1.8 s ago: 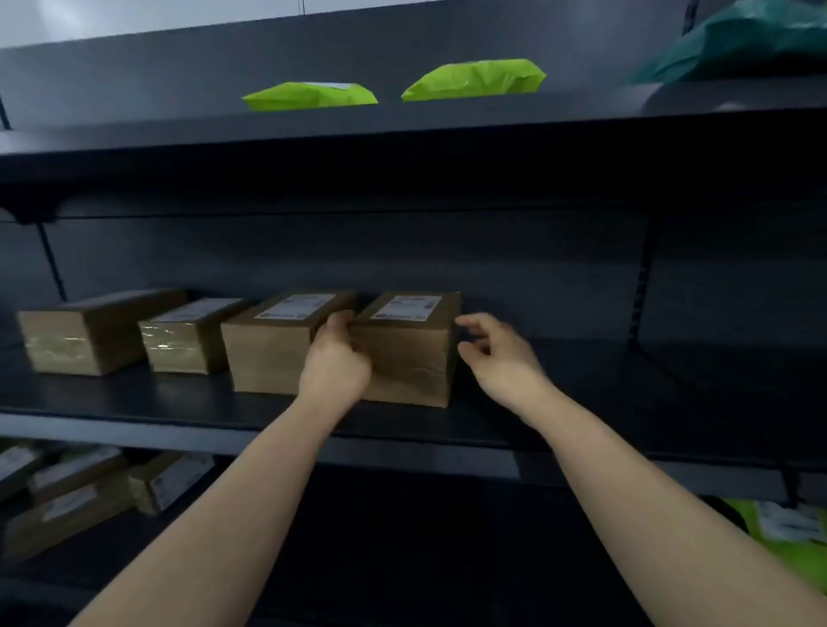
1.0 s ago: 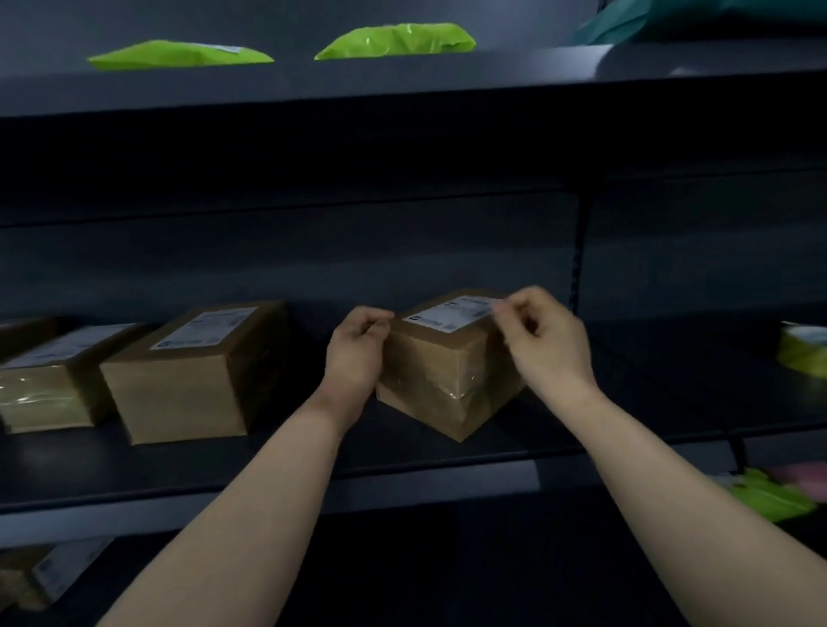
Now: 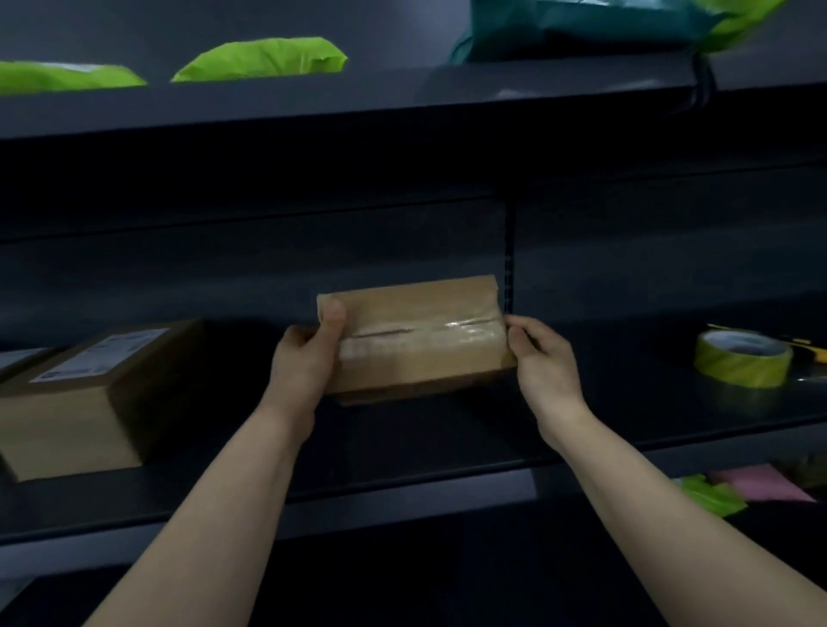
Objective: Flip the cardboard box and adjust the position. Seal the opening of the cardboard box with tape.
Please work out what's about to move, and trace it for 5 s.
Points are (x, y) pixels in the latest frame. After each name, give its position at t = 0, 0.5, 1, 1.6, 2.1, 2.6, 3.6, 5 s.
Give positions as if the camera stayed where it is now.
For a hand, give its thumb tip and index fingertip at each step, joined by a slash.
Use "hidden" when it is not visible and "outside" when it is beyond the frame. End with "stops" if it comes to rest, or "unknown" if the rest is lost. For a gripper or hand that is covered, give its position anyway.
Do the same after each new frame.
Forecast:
brown cardboard box with a small hole: (416, 339) (438, 358) (387, 353) (432, 358) (448, 361) (448, 361) (412, 355) (412, 355)
yellow roll of packing tape: (742, 358) (742, 358) (742, 358) (742, 358) (742, 358) (742, 358) (763, 354) (415, 490)
left hand: (340, 297)/(340, 322) (367, 319)/(369, 335) (307, 335)/(314, 335) (407, 325)/(408, 332) (410, 321)/(436, 332) (406, 325)/(434, 307) (825, 361)/(784, 316) (459, 414)/(435, 424)
right hand: (515, 323)/(494, 316) (534, 324)/(516, 321) (501, 355)/(499, 315) (490, 355)/(496, 317) (486, 363)/(501, 328) (493, 356)/(476, 340) outside (523, 344)/(526, 308)

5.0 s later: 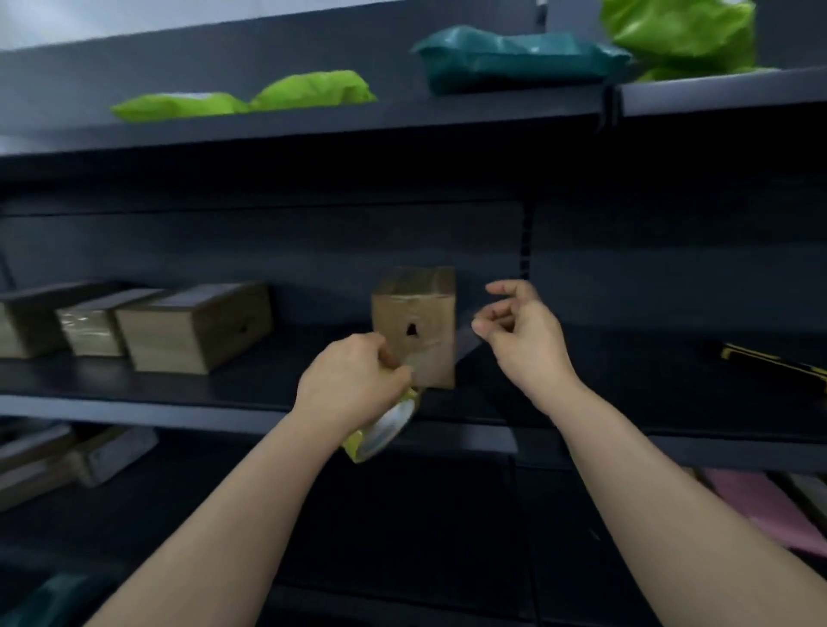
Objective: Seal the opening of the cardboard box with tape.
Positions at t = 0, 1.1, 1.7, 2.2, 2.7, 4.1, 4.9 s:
brown cardboard box with a small hole: (416, 328) (421, 324) (417, 330) (434, 333) (429, 330) (407, 363) (407, 361)
yellow roll of packing tape: (382, 425) (412, 386) (410, 390) (393, 393) (399, 400) (401, 479) (419, 493)
left hand: (411, 364)/(394, 369) (416, 323)/(413, 337) (417, 329)/(412, 343) (412, 327)/(397, 341) (419, 343)/(404, 333) (408, 432)/(408, 488) (413, 429)/(420, 468)
right hand: (475, 320)/(482, 290) (408, 265)/(413, 217) (412, 285)/(402, 280) (428, 283)/(420, 278) (456, 257)/(447, 275) (396, 308)/(384, 307) (409, 305)/(382, 306)

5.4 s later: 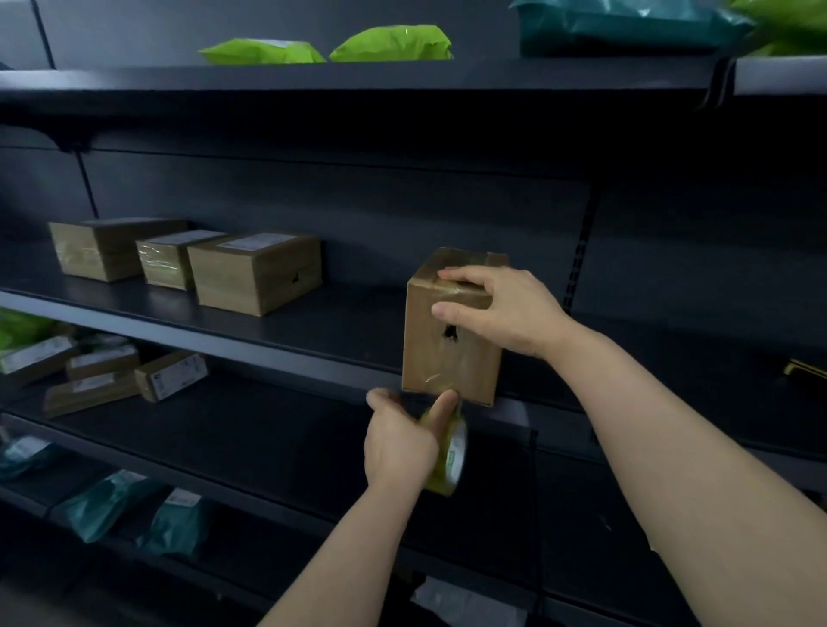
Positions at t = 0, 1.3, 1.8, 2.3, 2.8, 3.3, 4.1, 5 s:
brown cardboard box with a small hole: (454, 331) (450, 318) (452, 323) (484, 290) (479, 313) stops
yellow roll of packing tape: (446, 451) (442, 449) (437, 450) (434, 327) (455, 285) (445, 394) (458, 458) (463, 457)
left hand: (451, 386)/(404, 395) (447, 383)/(410, 368) (462, 404)/(429, 369) (463, 250)/(463, 275) (468, 259)/(486, 287) (463, 379)/(468, 408) (466, 406)/(469, 435) (473, 395)/(431, 399)
right hand: (434, 302)/(436, 269) (419, 373)/(488, 259) (437, 384)/(511, 268) (490, 215)/(559, 163) (510, 210)/(481, 224) (518, 210)/(486, 222) (519, 210)/(486, 223) (456, 314)/(548, 220)

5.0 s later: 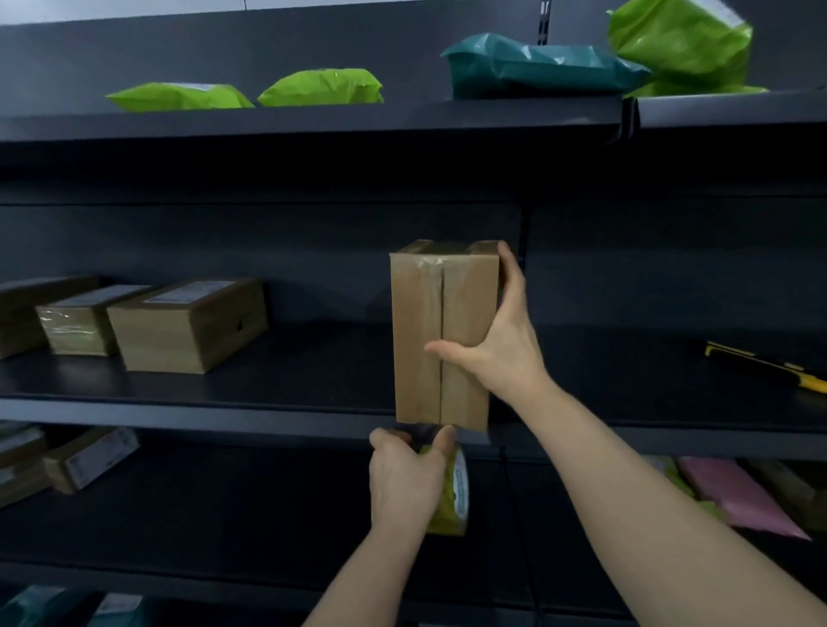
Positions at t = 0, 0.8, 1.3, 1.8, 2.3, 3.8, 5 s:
brown cardboard box with a small hole: (443, 336) (448, 308) (446, 337) (449, 366) (450, 364) (446, 359) (461, 324)
yellow roll of packing tape: (448, 490) (447, 430) (468, 379) (456, 489) (452, 495) (444, 489) (459, 375)
left hand: (449, 424)/(407, 435) (457, 341)/(426, 338) (464, 344)/(402, 314) (468, 437)/(473, 479) (465, 452)/(470, 474) (392, 446)/(405, 378) (475, 361)/(475, 411)
right hand: (425, 345)/(498, 245) (439, 334)/(505, 258) (473, 323)/(424, 323) (476, 327)/(425, 316) (478, 325)/(427, 314) (473, 396)/(485, 360) (492, 245)/(463, 251)

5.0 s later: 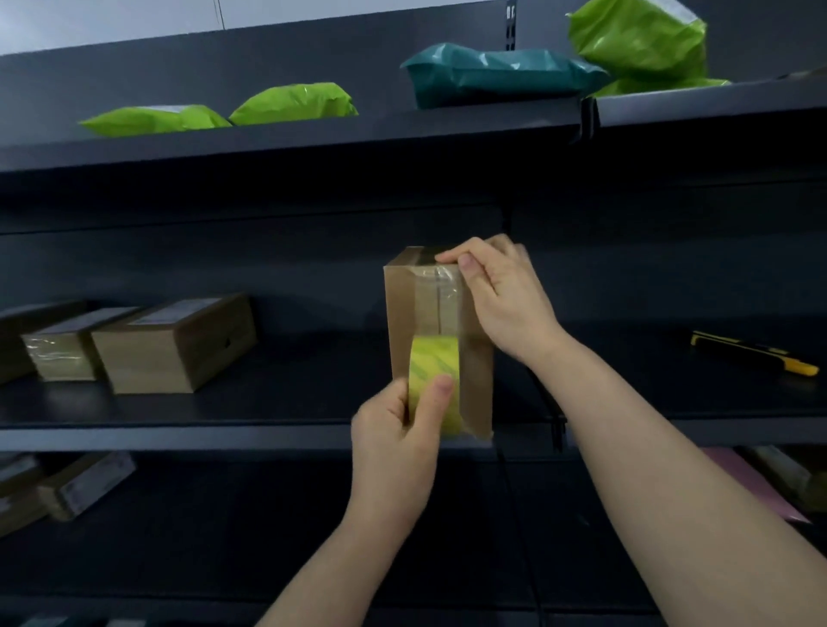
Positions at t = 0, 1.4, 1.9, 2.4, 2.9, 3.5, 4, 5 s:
brown cardboard box with a small hole: (439, 330) (442, 344) (444, 342) (442, 336) (455, 314) (492, 373) (464, 359) (465, 359)
yellow roll of packing tape: (434, 381) (458, 491) (453, 487) (453, 487) (466, 456) (438, 375) (461, 435) (473, 493)
left hand: (449, 366)/(454, 415) (455, 415)/(458, 455) (400, 340)/(438, 280) (402, 449)/(447, 405) (401, 351)/(407, 326) (379, 303)/(401, 382) (473, 398)/(485, 428) (474, 426)/(483, 465)
right hand: (464, 250)/(437, 257) (461, 254)/(440, 257) (472, 258)/(448, 255) (474, 261)/(452, 252) (503, 357)/(504, 316) (500, 298)/(458, 302) (498, 313)/(470, 315) (455, 369)/(478, 304)

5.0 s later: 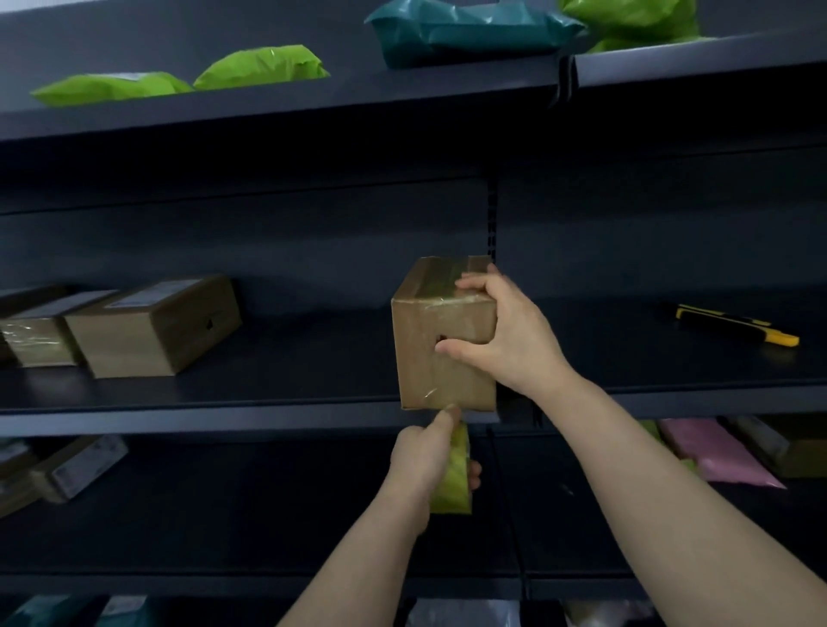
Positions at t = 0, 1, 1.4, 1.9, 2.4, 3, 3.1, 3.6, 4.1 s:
brown cardboard box with a small hole: (443, 336) (448, 334) (452, 286) (462, 311) (466, 319) stops
yellow roll of packing tape: (452, 468) (457, 463) (444, 296) (465, 387) (468, 475) (482, 470) stops
left hand: (454, 402)/(463, 440) (449, 413)/(452, 449) (421, 230)/(460, 271) (480, 332)/(492, 376) (472, 409)/(483, 459) (474, 414)/(492, 450) (475, 413)/(491, 448) (470, 404)/(481, 437) (467, 406)/(478, 435)
right hand: (432, 346)/(456, 280) (467, 369)/(493, 319) (515, 216)/(496, 202) (492, 218)/(477, 235) (496, 223)/(483, 240) (496, 221)/(484, 239) (497, 220)/(485, 239) (463, 316)/(527, 219) (456, 262)/(493, 196)

